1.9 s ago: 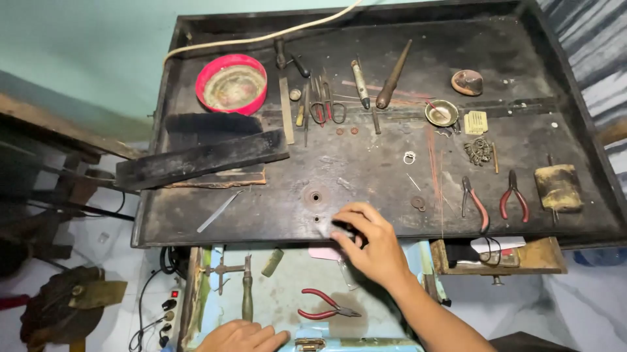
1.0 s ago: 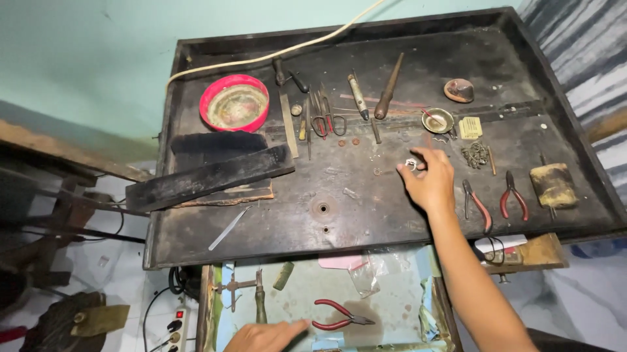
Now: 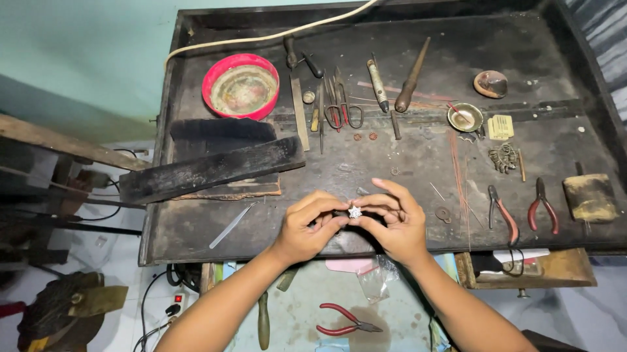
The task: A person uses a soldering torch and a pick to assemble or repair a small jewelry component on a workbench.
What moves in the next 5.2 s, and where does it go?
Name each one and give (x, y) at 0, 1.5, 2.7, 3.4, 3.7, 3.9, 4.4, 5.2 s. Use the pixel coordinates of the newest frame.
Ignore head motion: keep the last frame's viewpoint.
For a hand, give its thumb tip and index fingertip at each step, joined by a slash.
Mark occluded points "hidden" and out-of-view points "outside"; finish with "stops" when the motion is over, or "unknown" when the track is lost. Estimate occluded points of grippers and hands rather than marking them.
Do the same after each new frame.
small green block: (287, 280) (297, 285) (364, 213) (363, 213) (356, 210) (342, 199) (361, 218) (346, 202)
left hand: (346, 215)/(347, 205) (267, 301)/(287, 284) (338, 210)/(354, 213) (340, 211)/(354, 213) (333, 212)/(348, 211) (322, 196)/(336, 198) (339, 220)/(354, 217) (325, 204)/(341, 204)
right hand: (355, 219)/(374, 181) (345, 223)/(348, 207) (349, 210)/(351, 202) (350, 212)/(353, 202) (345, 216)/(352, 205) (351, 218)/(355, 208) (353, 217)/(356, 205) (358, 214)/(363, 203)

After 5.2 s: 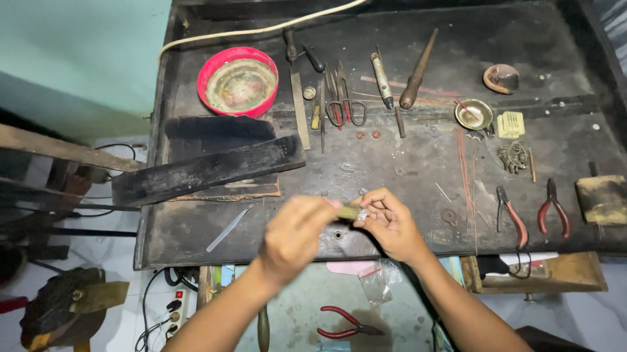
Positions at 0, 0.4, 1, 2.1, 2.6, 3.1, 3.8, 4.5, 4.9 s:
silver flower-shaped ring: (362, 214) (362, 214) (362, 214) (345, 235) (350, 237) (351, 240) (355, 248) (363, 264) (361, 260)
small green block: (348, 212) (362, 222) (349, 213) (312, 214) stops
left hand: (325, 211)/(342, 211) (339, 223)/(356, 221) (324, 213)/(343, 211) (280, 227)/(319, 171) (271, 214)/(319, 169) (266, 217)/(327, 176) (256, 231)/(328, 182) (252, 272)/(335, 205) (252, 270)/(332, 203)
right hand: (360, 217)/(365, 206) (350, 219)/(354, 210) (362, 216)/(362, 204) (347, 236)/(344, 228) (351, 236)/(352, 227) (357, 238)/(352, 229) (358, 245)/(358, 237) (362, 269)/(367, 253) (359, 269)/(363, 249)

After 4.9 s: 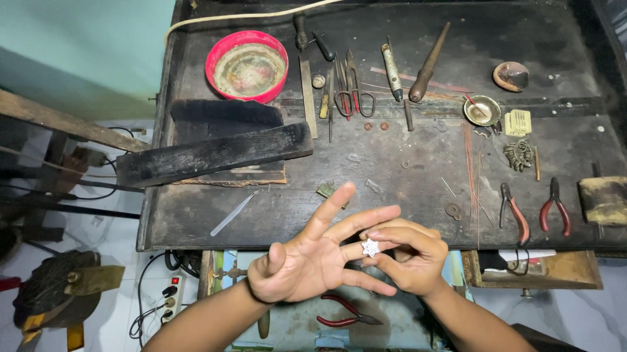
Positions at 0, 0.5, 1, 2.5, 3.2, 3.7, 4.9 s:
silver flower-shaped ring: (370, 247) (367, 245) (366, 246) (381, 219) (367, 220) (369, 228) (362, 223)
left hand: (274, 247)/(351, 187) (276, 244)/(349, 182) (280, 246)/(350, 184) (355, 234)/(363, 218) (357, 231)/(361, 225) (357, 225)/(362, 221) (355, 228)/(353, 212)
right hand: (369, 256)/(373, 237) (366, 251)/(372, 235) (365, 250)/(376, 233) (382, 227)/(383, 212) (367, 232)/(368, 211) (371, 230)/(391, 199) (359, 232)/(362, 215)

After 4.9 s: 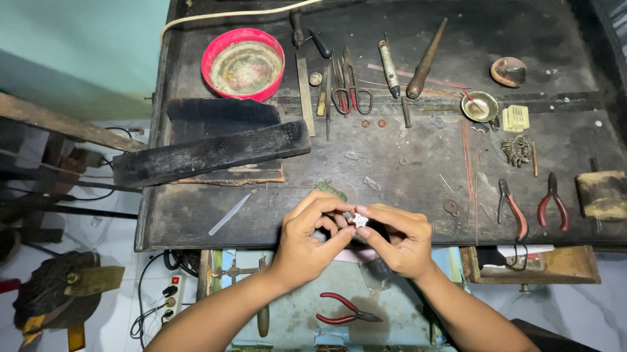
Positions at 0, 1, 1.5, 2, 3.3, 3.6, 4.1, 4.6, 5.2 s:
silver flower-shaped ring: (360, 220) (353, 220) (350, 221) (381, 190) (424, 137) stops
small green block: (330, 191) (330, 191) (330, 191) (330, 191) (330, 191) (330, 191) (333, 201) (316, 215) (317, 216)
small metal bowl: (479, 107) (479, 107) (479, 107) (479, 107) (479, 107) (482, 109) (471, 119) (365, 183) (333, 198)
thin red-handled brush: (470, 99) (470, 99) (470, 99) (470, 99) (470, 99) (472, 100) (462, 111) (353, 176) (323, 192)
left hand: (352, 225)/(349, 209) (351, 227)/(344, 226) (352, 224)/(345, 215) (320, 187)/(313, 183) (321, 187)/(319, 183) (325, 190)/(322, 182) (335, 210)/(335, 195) (317, 210)/(318, 188) (311, 194)/(315, 183)
right hand: (356, 229)/(359, 212) (358, 225)/(354, 213) (350, 225)/(350, 211) (382, 197)/(388, 173) (461, 125)/(481, 91) (468, 131)/(496, 90) (460, 139)/(492, 100) (362, 207)/(380, 158) (333, 221)/(348, 178)

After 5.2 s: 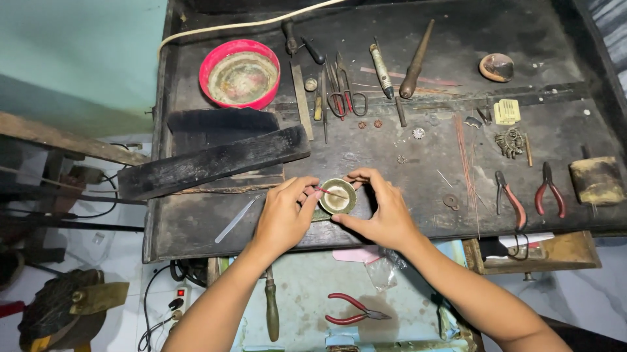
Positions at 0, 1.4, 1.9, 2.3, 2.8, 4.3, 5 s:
small green block: (319, 215) (319, 215) (319, 215) (319, 215) (319, 215) (319, 215) (320, 250)
thin red-handled brush: (326, 192) (372, 164) (371, 169) (369, 169) (368, 168) (307, 185) (314, 185)
left hand: (315, 194)/(318, 183) (343, 216)/(329, 182) (342, 219)/(327, 184) (340, 221)/(326, 186) (338, 218)/(326, 183) (299, 188)/(302, 186) (299, 187)/(301, 190)
right hand: (338, 219)/(350, 177) (372, 173)/(372, 173) (369, 177)/(370, 177) (369, 177)/(370, 177) (368, 176)/(369, 178) (354, 192)/(353, 178) (325, 251)/(312, 242)

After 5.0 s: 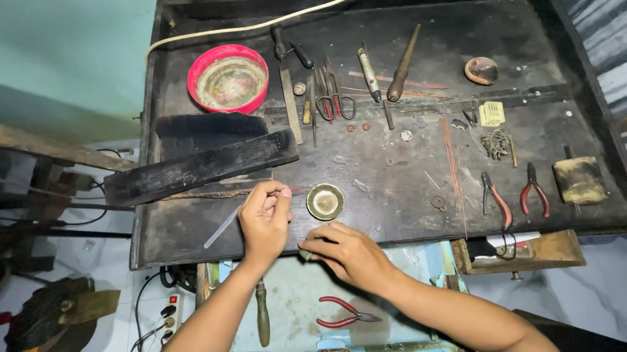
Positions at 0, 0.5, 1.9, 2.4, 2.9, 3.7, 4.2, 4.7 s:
small green block: (308, 254) (336, 294) (337, 288) stops
thin red-handled brush: (297, 190) (303, 193) (309, 200) (313, 197) (313, 195) (317, 194) (322, 195) (322, 196)
small round copper piece: (350, 128) (350, 128) (354, 181) (351, 182) (347, 183) (343, 189) stops
left hand: (286, 192)/(288, 194) (294, 193)/(297, 198) (297, 201)/(300, 205) (301, 200)/(304, 204) (302, 198)/(305, 202) (305, 196)/(308, 200) (311, 197)/(314, 199) (313, 198)/(316, 200)
right hand: (312, 255)/(299, 246) (337, 299)/(335, 290) (355, 187)/(352, 172) (356, 187)/(354, 174) (354, 188)/(354, 176) (348, 197)/(352, 181) stops

